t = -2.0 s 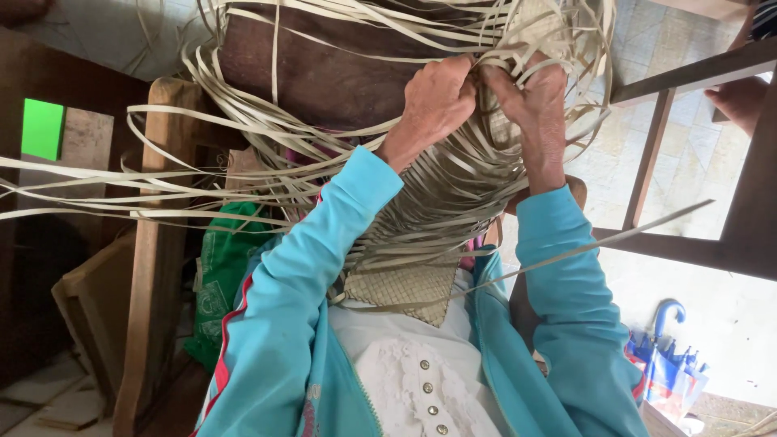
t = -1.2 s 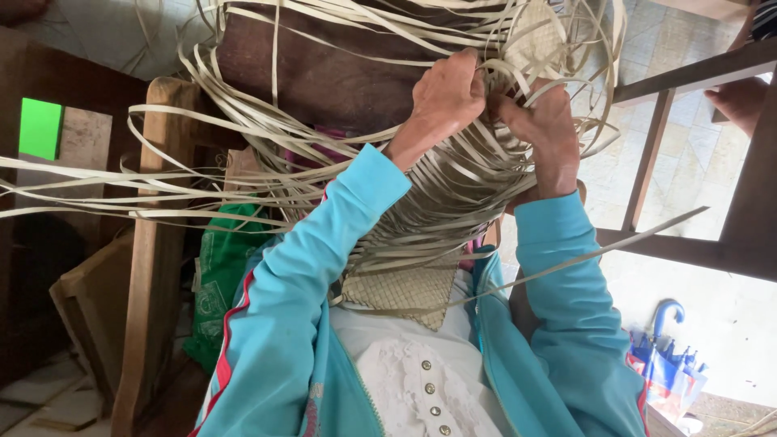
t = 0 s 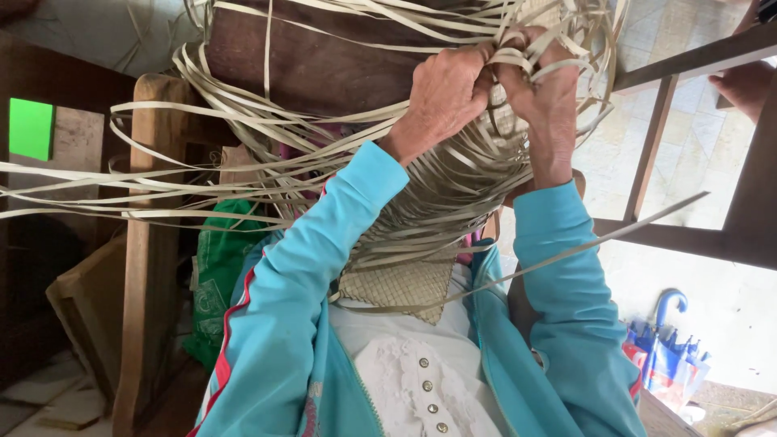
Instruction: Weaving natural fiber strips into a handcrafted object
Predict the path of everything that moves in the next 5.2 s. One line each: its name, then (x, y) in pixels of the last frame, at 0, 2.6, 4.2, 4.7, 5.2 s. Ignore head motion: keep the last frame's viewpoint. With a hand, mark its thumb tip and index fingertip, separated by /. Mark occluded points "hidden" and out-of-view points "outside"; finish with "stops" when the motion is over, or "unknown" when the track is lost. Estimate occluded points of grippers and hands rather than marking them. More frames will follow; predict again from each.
woven palm mat with loose strips: (459, 170) (460, 168) (444, 154) (420, 169) (446, 166)
left hand: (475, 78)/(487, 61) (494, 68)/(487, 74) unknown
right hand: (502, 56)/(510, 36) (503, 77)/(541, 90) (475, 115)/(481, 104) (404, 133)/(422, 96) (338, 216)/(329, 203)

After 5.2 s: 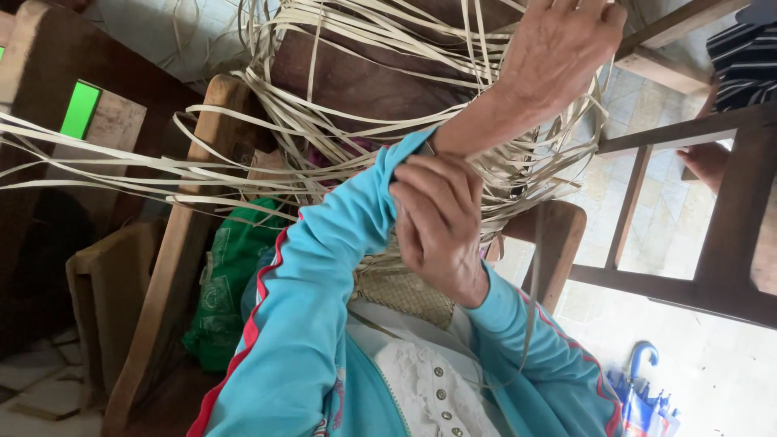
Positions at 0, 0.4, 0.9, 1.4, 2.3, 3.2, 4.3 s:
left hand: (578, 20)/(590, 24) (624, 17)/(632, 22) (678, 24)/(683, 40) (668, 58)/(689, 64) (618, 88)/(622, 91) (630, 97)/(628, 102) (625, 140)/(622, 144)
right hand: (400, 196)/(393, 185) (426, 221)/(422, 211) (416, 231)/(407, 224) (428, 234)/(448, 168) (446, 225)/(433, 195) (434, 214)/(448, 216) (470, 200)/(462, 194)

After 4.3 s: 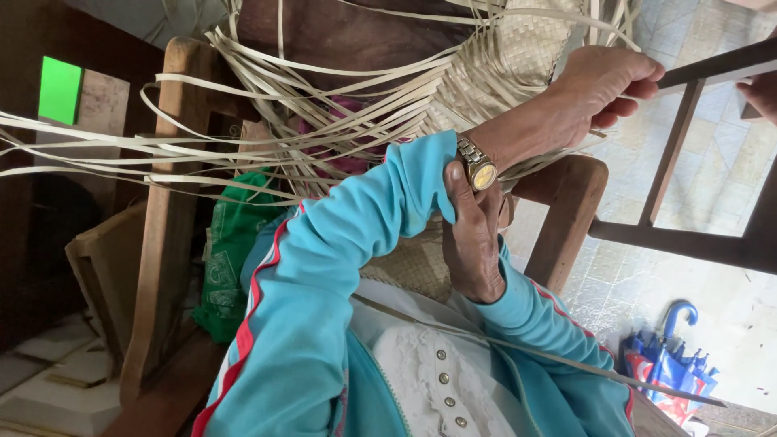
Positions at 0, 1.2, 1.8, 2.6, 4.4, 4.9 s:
left hand: (658, 78)/(655, 83) (721, 126)/(728, 134) (700, 135)/(699, 133) (603, 35)/(613, 43) unknown
right hand: (459, 166)/(453, 159) (431, 240)/(419, 199) (439, 203)/(453, 189) (396, 192)/(426, 194) (395, 223)/(392, 197) (358, 271)/(355, 267)

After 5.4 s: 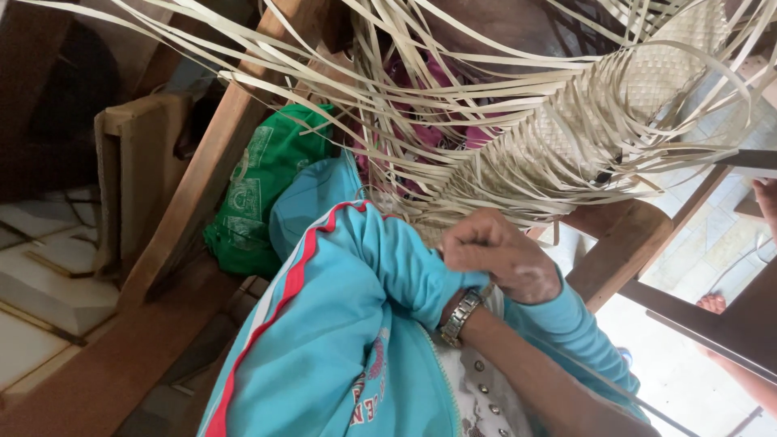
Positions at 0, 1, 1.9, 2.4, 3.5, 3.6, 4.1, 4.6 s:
woven palm mat with loose strips: (552, 148) (552, 148) (552, 148) (552, 148) (525, 157) (525, 156) (528, 155) (536, 157)
right hand: (437, 251)/(457, 272) (510, 197)/(519, 180) (528, 202)/(562, 156) (528, 196)/(561, 148) (642, 69)/(644, 42) (639, 71)/(642, 41) (635, 72)/(634, 61) (621, 57)/(646, 40)

